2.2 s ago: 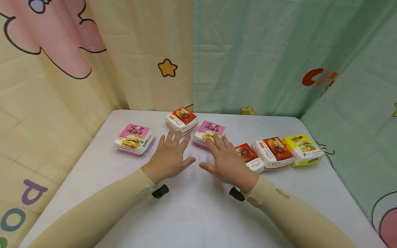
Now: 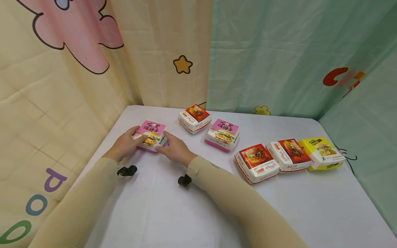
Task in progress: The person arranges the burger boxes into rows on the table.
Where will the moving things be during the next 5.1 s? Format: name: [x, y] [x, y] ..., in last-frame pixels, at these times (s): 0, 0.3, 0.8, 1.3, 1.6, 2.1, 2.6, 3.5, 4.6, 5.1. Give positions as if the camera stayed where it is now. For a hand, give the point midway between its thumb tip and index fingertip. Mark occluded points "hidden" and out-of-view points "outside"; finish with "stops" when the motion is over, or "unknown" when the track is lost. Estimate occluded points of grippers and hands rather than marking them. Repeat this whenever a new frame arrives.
pink burger box: [151, 136] [151, 136] [151, 137] [153, 139] [155, 141] [160, 146] [164, 153] stops
left hand: [141, 131] [141, 132] [142, 132] [144, 135] [146, 136] [152, 142] [156, 147] stops
right hand: [158, 140] [157, 141] [157, 141] [160, 141] [162, 141] [168, 143] [171, 150] [172, 151] unknown

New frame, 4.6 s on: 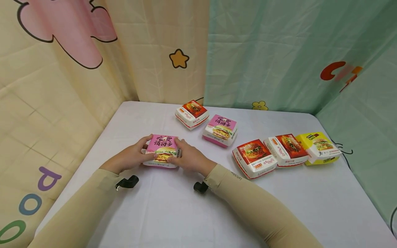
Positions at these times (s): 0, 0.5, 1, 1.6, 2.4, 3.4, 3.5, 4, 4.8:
left hand: [154, 146] [154, 145] [154, 145] [153, 146] [154, 147] [154, 147] [154, 147] [153, 147] [148, 132]

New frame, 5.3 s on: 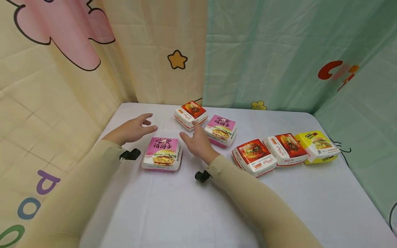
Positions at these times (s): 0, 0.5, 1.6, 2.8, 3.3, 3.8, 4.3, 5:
red and white burger box: [190, 115] [190, 115] [191, 115] [184, 117] [178, 120] [174, 122] [172, 123] [170, 123]
left hand: [153, 121] [163, 114] [177, 114] [170, 118] [164, 120] [162, 120] stops
right hand: [185, 127] [187, 122] [185, 121] [186, 123] [183, 123] [180, 123] stops

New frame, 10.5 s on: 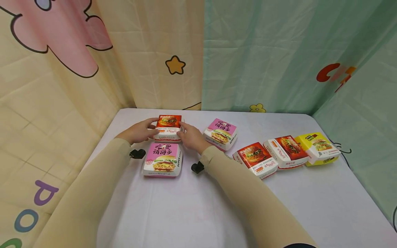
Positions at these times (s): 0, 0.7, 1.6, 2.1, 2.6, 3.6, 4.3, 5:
left hand: [158, 125] [155, 122] [171, 111] [186, 113] [201, 118] [208, 127] stops
right hand: [176, 126] [178, 127] [184, 117] [210, 109] [228, 113] [228, 126] [227, 126] [225, 128]

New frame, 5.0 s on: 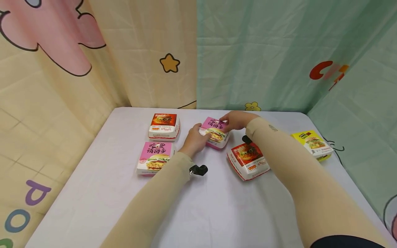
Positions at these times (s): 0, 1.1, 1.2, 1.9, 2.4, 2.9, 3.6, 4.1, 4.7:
pink burger box: [215, 132] [207, 131] [206, 131] [203, 131] stops
left hand: [204, 129] [198, 128] [197, 128] [194, 128] stops
right hand: [220, 126] [213, 126] [212, 126] [209, 126] [207, 127] stops

